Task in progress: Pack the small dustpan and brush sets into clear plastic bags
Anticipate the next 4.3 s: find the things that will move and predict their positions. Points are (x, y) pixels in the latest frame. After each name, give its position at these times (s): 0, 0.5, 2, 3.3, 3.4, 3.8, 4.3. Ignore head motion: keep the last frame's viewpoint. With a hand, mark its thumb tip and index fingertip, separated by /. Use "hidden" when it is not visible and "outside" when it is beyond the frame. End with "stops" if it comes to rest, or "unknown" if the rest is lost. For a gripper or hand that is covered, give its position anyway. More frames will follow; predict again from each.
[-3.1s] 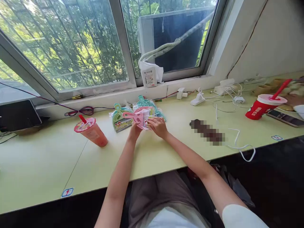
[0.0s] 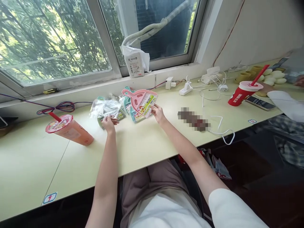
pink dustpan: (142, 102) (142, 103) (123, 107) hidden hidden hidden (118, 119)
pink brush with white bristles: (142, 102) (142, 103) (124, 107) (157, 108) (157, 108) (157, 111) (157, 113)
yellow-green printed label card: (148, 105) (145, 106) (166, 106) stops
clear plastic bag: (106, 108) (106, 109) (110, 125) stops
left hand: (110, 116)/(112, 117) (111, 112)/(122, 121) (123, 116)/(122, 116) unknown
right hand: (150, 105)/(151, 105) (149, 106)/(151, 106) (151, 105)/(153, 96) (158, 101)/(160, 105) (158, 100)/(160, 104) unknown

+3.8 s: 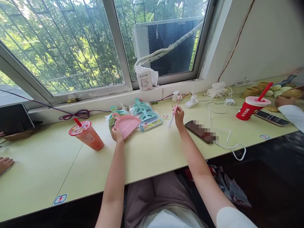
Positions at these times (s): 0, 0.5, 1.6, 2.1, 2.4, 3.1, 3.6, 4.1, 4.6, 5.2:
pink dustpan: hidden (127, 126) (140, 120) (151, 125) (151, 127) (150, 129) (131, 117) (137, 119) (139, 121) (140, 120)
pink brush with white bristles: (164, 120) (164, 123) (152, 123) (151, 123) (151, 125) (149, 126) (132, 117) (137, 119) (139, 121) (140, 120)
yellow-green printed label card: (167, 117) (167, 117) (167, 117) (167, 117) (167, 117) (167, 117) (167, 117) (167, 117) (146, 110) (143, 114)

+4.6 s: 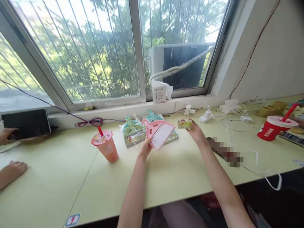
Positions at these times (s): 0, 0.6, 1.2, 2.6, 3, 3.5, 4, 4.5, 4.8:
pink dustpan: (158, 133) (159, 132) (167, 133) (170, 129) (173, 129) (171, 129) (172, 130) (175, 129) (175, 130)
pink brush with white bristles: (158, 133) (159, 132) (166, 133) (169, 128) (172, 129) (171, 129) (172, 130) (174, 129) (174, 130)
yellow-green printed label card: (184, 124) (198, 130) (191, 141) (190, 134) (193, 134) (199, 132) (200, 133) (196, 136) (193, 137)
clear plastic bag: (139, 143) (139, 143) (139, 143) (142, 139) (139, 131) (138, 133) stops
left hand: (153, 136)/(154, 133) (158, 135)/(155, 130) (165, 140)/(161, 132) (149, 143)/(147, 139) (141, 137)/(143, 135) (143, 139)/(144, 134) (143, 137)/(139, 131) (149, 139)/(144, 133) (150, 141)/(144, 134)
right hand: (191, 122)/(188, 118) (174, 132)/(171, 130) (172, 136)/(165, 133) (176, 133)/(176, 130) (177, 132)/(178, 130) (176, 132)/(177, 130) (177, 132)/(179, 130) stops

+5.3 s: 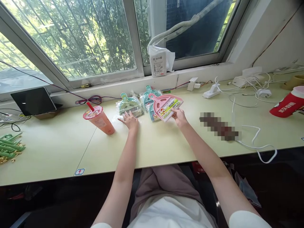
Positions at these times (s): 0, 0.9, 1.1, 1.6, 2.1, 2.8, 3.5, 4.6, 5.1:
pink dustpan: (167, 106) (157, 111) (151, 115) (154, 111) (154, 114) (156, 113) (158, 112) (157, 114) (156, 113)
pink brush with white bristles: (166, 106) (156, 110) (150, 115) (153, 111) (153, 114) (156, 113) (158, 112) (157, 114) (155, 113)
yellow-green printed label card: (169, 108) (161, 113) (155, 117) (157, 114) (158, 115) (160, 114) (162, 113) (161, 114) (159, 114)
clear plastic bag: (128, 113) (127, 106) (129, 106) (138, 101) (129, 106) (126, 106) (129, 109) (132, 105) (133, 104)
left hand: (136, 118)/(133, 113) (130, 111)/(130, 111) (133, 110)/(133, 111) (143, 110)/(143, 111) (128, 112)/(128, 112) (132, 115)/(130, 112) (134, 115)/(135, 118) (136, 118)/(135, 110) (135, 114)/(136, 106)
right hand: (171, 109)/(172, 107) (160, 112)/(162, 110) (156, 116)/(158, 113) (158, 112)/(160, 111) (158, 113)/(159, 110) (161, 113)/(162, 110) stops

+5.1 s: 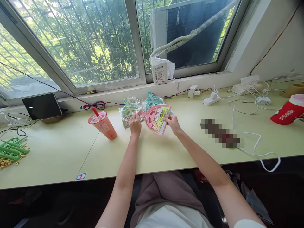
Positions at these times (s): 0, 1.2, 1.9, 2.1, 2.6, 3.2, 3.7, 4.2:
pink dustpan: (157, 118) (159, 117) (159, 116) (157, 115) (163, 111) (159, 114) (163, 109) (162, 109)
pink brush with white bristles: (157, 118) (159, 117) (158, 115) (156, 114) (163, 111) (159, 113) (163, 108) (162, 107)
yellow-green printed label card: (161, 120) (162, 118) (162, 118) (160, 117) (166, 115) (163, 117) (167, 112) (166, 112)
clear plastic bag: (135, 110) (136, 111) (140, 109) (146, 107) (159, 107) (157, 111) (162, 106) (162, 108)
left hand: (137, 120)/(138, 112) (140, 119)/(142, 113) (144, 116)/(137, 111) (138, 113)/(143, 110) (152, 116)/(157, 113) (160, 120)/(157, 113) (162, 119)/(161, 113) (165, 120)/(164, 115)
right hand: (162, 117)/(162, 116) (163, 116)/(164, 116) (163, 118)/(164, 116) (162, 117)/(163, 116) (167, 115)/(169, 113) (165, 115)/(166, 113) (169, 112)/(171, 110) (167, 114)/(169, 111)

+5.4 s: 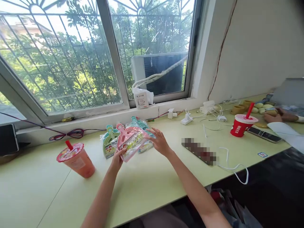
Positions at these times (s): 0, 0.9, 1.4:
pink dustpan: (131, 141) (135, 146) (133, 145)
pink brush with white bristles: (130, 139) (135, 145) (133, 143)
yellow-green printed label card: (133, 144) (137, 150) (135, 148)
clear plastic bag: (133, 142) (136, 148) (134, 146)
left hand: (127, 149)/(126, 146) (130, 156)/(131, 149) (125, 153)/(119, 148)
right hand: (152, 141)/(145, 140) (144, 145)/(144, 138) (142, 147)/(142, 145)

